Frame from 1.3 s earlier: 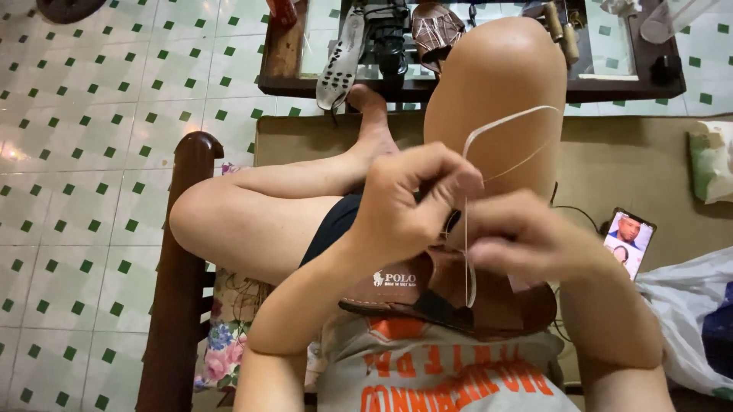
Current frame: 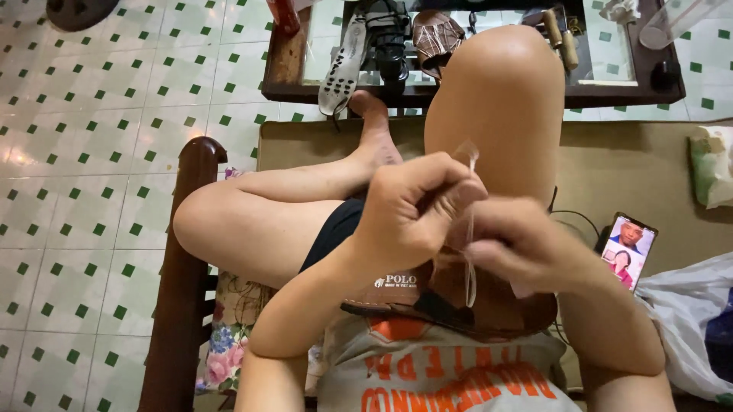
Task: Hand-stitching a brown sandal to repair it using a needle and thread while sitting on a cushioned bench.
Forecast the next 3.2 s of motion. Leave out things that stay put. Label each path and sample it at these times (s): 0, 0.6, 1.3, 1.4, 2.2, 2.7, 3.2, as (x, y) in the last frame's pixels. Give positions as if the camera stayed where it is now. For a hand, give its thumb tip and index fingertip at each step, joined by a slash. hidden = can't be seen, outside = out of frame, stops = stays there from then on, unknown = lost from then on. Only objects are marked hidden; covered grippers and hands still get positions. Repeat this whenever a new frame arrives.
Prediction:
brown Polo sandal: (447, 295) (447, 295) (447, 295) (447, 295) (447, 295) (446, 286) (450, 279)
white thread: (471, 217) (473, 220) (462, 219) (485, 195) (505, 219) (477, 208) (482, 252)
left hand: (477, 188)/(476, 200) (481, 179)/(480, 191) (475, 179)/(478, 187) (478, 194)/(485, 197) (503, 249)/(490, 245) (442, 171)/(455, 173) (448, 273)/(421, 277)
right hand: (480, 234)/(472, 244) (487, 234)/(497, 244) (460, 263)/(454, 272) (478, 239)/(468, 260) (528, 174)/(510, 203) (460, 246)/(481, 244) (479, 319)/(485, 242)

